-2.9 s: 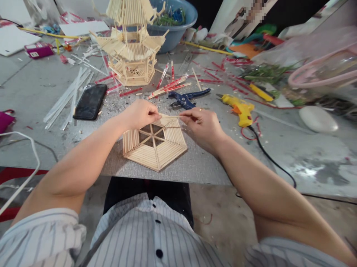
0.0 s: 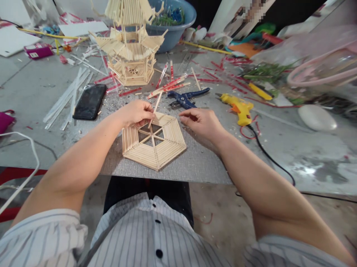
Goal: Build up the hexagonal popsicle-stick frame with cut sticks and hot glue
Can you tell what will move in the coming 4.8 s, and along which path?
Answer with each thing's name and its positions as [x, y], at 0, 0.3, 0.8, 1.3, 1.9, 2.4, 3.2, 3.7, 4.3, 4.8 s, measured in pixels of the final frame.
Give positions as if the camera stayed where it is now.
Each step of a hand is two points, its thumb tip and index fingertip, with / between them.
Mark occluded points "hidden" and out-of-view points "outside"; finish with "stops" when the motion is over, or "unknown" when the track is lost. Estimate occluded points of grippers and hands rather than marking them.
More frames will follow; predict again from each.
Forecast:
hexagonal wooden stick frame: [153, 139] [153, 139] [153, 139] [151, 137] [148, 130] stops
thin wooden stick: [156, 108] [155, 108] [154, 107] [153, 106] [151, 104] [155, 104] [168, 123] [148, 88] [140, 97] [139, 98]
left hand: [156, 118]/[152, 119] [154, 119]/[153, 119] [155, 118]/[152, 119] [152, 117]/[149, 119] [152, 116]/[148, 116] [154, 117]/[154, 118] [155, 128]/[156, 128] [142, 97]/[145, 101] [137, 104]/[135, 106] [135, 106]/[134, 108]
right hand: [179, 119]/[176, 118] [180, 120]/[176, 118] [175, 126]/[172, 120] [177, 151]/[166, 120] [176, 130]/[173, 116] [177, 127]/[174, 117] [178, 125]/[173, 119] [186, 114]/[182, 112] [183, 118]/[179, 116] [176, 133]/[171, 126]

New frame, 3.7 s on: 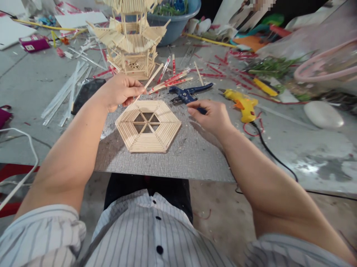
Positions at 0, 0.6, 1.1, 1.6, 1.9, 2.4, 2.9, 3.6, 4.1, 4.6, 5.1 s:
hexagonal wooden stick frame: [148, 125] [148, 125] [148, 125] [148, 123] [148, 123] [158, 125] [151, 125] [150, 131] [153, 136] stops
thin wooden stick: [149, 82] [140, 92] [139, 93] [133, 94] [128, 100] [144, 94] [132, 111] [142, 98] [173, 113] [173, 125] [174, 126]
left hand: [142, 92]/[145, 96] [137, 99]/[135, 102] [135, 102]/[134, 104] [128, 103]/[127, 106] [125, 109]/[124, 113] [140, 101]/[137, 103] [128, 113]/[126, 117] [135, 106]/[132, 107] [169, 123]/[166, 126] [167, 135]/[165, 136] [167, 136]/[166, 137]
right hand: [188, 110]/[184, 108] [185, 114]/[180, 112] [177, 130]/[172, 123] [174, 140]/[169, 117] [178, 123]/[174, 112] [179, 131]/[175, 111] [179, 124]/[175, 110] [178, 128]/[173, 119] [178, 124]/[174, 120] [178, 131]/[181, 133] [177, 134]/[179, 134]

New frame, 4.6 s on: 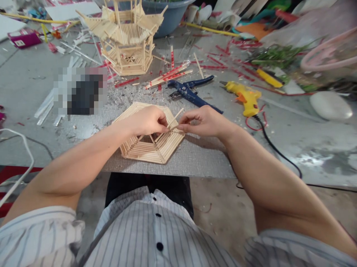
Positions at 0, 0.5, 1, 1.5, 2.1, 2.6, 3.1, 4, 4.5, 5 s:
thin wooden stick: [172, 122] [172, 122] [171, 125] [168, 126] [168, 126] [168, 126] [173, 118] [169, 98] [164, 96] [158, 66]
dark blue cutting pliers: [187, 90] [187, 90] [187, 90] [187, 90] [187, 90] [187, 90] [187, 90] [187, 90] [187, 91] [208, 54]
left hand: [165, 132]/[163, 133] [166, 133]/[164, 134] [161, 136]/[164, 130] [158, 136]/[162, 133] [158, 138]/[162, 135] [159, 137]/[162, 135] [165, 123]/[163, 129] [157, 107]/[155, 112] [153, 105]/[151, 111] [147, 86]/[147, 93]
right hand: [177, 128]/[180, 130] [176, 131]/[178, 131] [176, 125]/[175, 125] [168, 128]/[166, 126] [166, 131]/[167, 128] [166, 131]/[168, 127] [170, 120]/[176, 117] [190, 101]/[191, 100] [194, 107]/[199, 103] [209, 83]/[214, 89]

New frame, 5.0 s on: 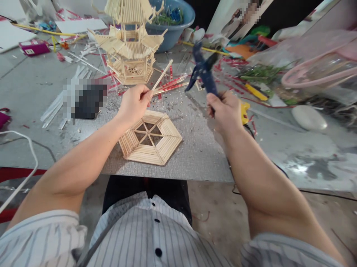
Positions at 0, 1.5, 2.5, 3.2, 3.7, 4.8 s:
thin wooden stick: [160, 79] [189, 106] [173, 73] [177, 87] [178, 89] [171, 86]
dark blue cutting pliers: [204, 72] [240, 70] [188, 100] [177, 108] stops
left hand: [150, 95]/[149, 101] [169, 115]/[167, 121] [160, 93]/[158, 102] [164, 103]/[160, 108] [164, 104]/[162, 106] [159, 103]/[157, 106]
right hand: [205, 95]/[210, 100] [206, 107]/[189, 109] [187, 118]/[188, 100] [181, 124]/[180, 105] [182, 125]/[181, 108] [182, 124]/[185, 121]

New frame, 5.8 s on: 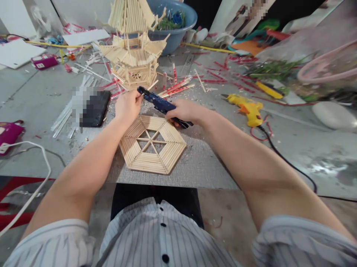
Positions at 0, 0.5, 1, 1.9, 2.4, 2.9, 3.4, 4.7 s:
right hand: [167, 120]/[169, 119] [158, 116]/[170, 121] [158, 116]/[168, 120] [160, 100]/[170, 119] [160, 100]/[168, 120] [157, 101]/[166, 117] [155, 102]/[165, 115] [161, 116]/[169, 121]

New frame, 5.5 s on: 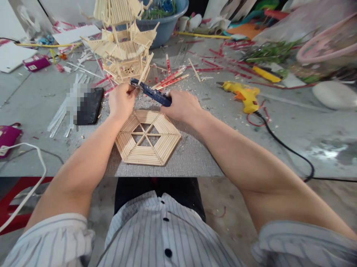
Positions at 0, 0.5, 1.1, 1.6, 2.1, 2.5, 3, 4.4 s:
thin wooden stick: [143, 73] [145, 76] [145, 80] [145, 68] [149, 66] [149, 66] [149, 67] hidden
dark blue cutting pliers: [154, 94] [154, 93] [154, 94] [153, 91] [154, 92] [154, 90] [153, 90] [159, 87]
left hand: [137, 90]/[136, 92] [137, 88]/[136, 100] [136, 89]/[136, 94] [136, 85]/[137, 96] [139, 87]/[139, 97] [138, 85]/[139, 97] [137, 84]/[137, 97] [141, 91]/[140, 99]
right hand: [163, 109]/[165, 102] [159, 107]/[165, 111] [157, 109]/[165, 115] [159, 107]/[163, 106] [161, 108]/[162, 98] [162, 107]/[163, 98] [162, 107]/[164, 103] [165, 104]/[170, 101]

